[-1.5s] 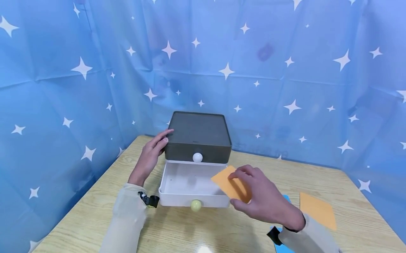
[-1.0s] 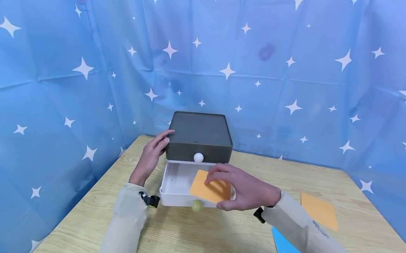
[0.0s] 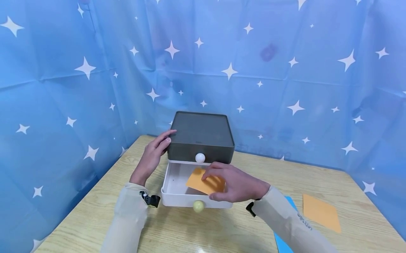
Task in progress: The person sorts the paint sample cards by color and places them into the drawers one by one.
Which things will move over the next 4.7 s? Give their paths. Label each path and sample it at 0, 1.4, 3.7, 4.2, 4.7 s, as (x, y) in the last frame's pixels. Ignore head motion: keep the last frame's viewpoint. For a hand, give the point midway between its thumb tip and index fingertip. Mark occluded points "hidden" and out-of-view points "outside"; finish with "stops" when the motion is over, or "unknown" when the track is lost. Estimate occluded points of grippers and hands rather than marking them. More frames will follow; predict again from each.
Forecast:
orange paint sample card: (322, 213) (322, 213) (317, 210) (309, 205) (300, 199)
right hand: (211, 190) (256, 195) (315, 207) unknown

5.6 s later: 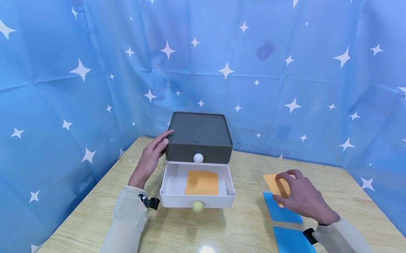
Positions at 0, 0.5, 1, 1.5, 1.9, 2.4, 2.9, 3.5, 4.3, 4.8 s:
orange paint sample card: (280, 188) (268, 187) (256, 187) (249, 190) (239, 193) (231, 193) (220, 192) (206, 187) (203, 181) (201, 181)
right hand: (279, 190) (267, 191) (256, 192) (249, 196) (239, 202) (233, 204) (225, 201) (213, 197) (211, 189) (213, 191)

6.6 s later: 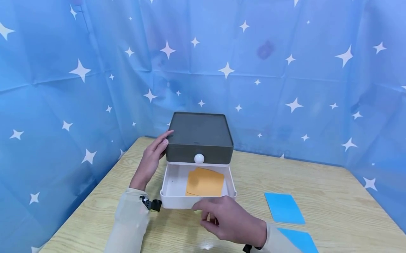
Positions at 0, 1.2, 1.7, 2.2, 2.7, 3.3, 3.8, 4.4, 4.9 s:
white drawer with green knob: (199, 190) (198, 174) (198, 170) stops
green drawer with dark knob: hidden (190, 186) (190, 186) (190, 186) (195, 184) (195, 192) (196, 200) stops
right hand: (202, 218) (199, 188) (200, 180) (198, 185) (199, 193) (198, 206) (198, 219) (196, 224) (204, 224)

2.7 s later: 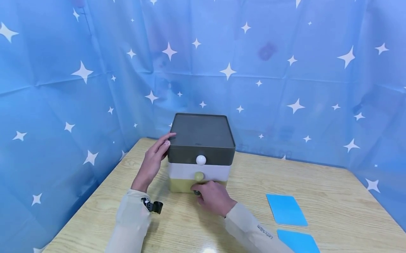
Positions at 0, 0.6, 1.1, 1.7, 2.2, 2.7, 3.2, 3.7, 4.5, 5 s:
blue paint sample card: (287, 210) (287, 210) (287, 210) (287, 210) (287, 210) (287, 210) (286, 211) (284, 210) (283, 207) (275, 207)
green drawer with dark knob: (197, 186) (197, 194) (198, 202) stops
right hand: (201, 194) (199, 207) (200, 221) (198, 226) (206, 225) (258, 197) (280, 205) (279, 206) (278, 207) (271, 207)

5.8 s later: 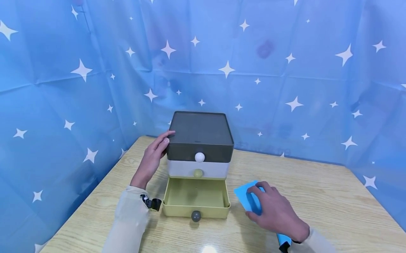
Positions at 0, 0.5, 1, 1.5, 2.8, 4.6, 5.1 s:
blue paint sample card: (252, 197) (238, 199) (224, 201) (210, 201) (202, 191) stops
blue paint sample card: (284, 240) (284, 240) (284, 240) (284, 240) (284, 240) (295, 246) (295, 245)
right hand: (251, 205) (238, 207) (225, 210) (213, 210) (209, 197) (289, 247) unknown

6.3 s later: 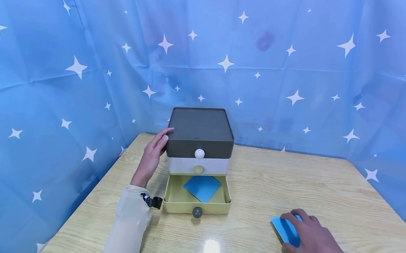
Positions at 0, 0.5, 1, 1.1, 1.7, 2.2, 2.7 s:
blue paint sample card: (290, 231) (276, 219) (254, 206) (251, 203) (222, 200) (213, 200) (206, 195)
right hand: (286, 232) (272, 220) (253, 208) (249, 206) (224, 206) (215, 205) (207, 201)

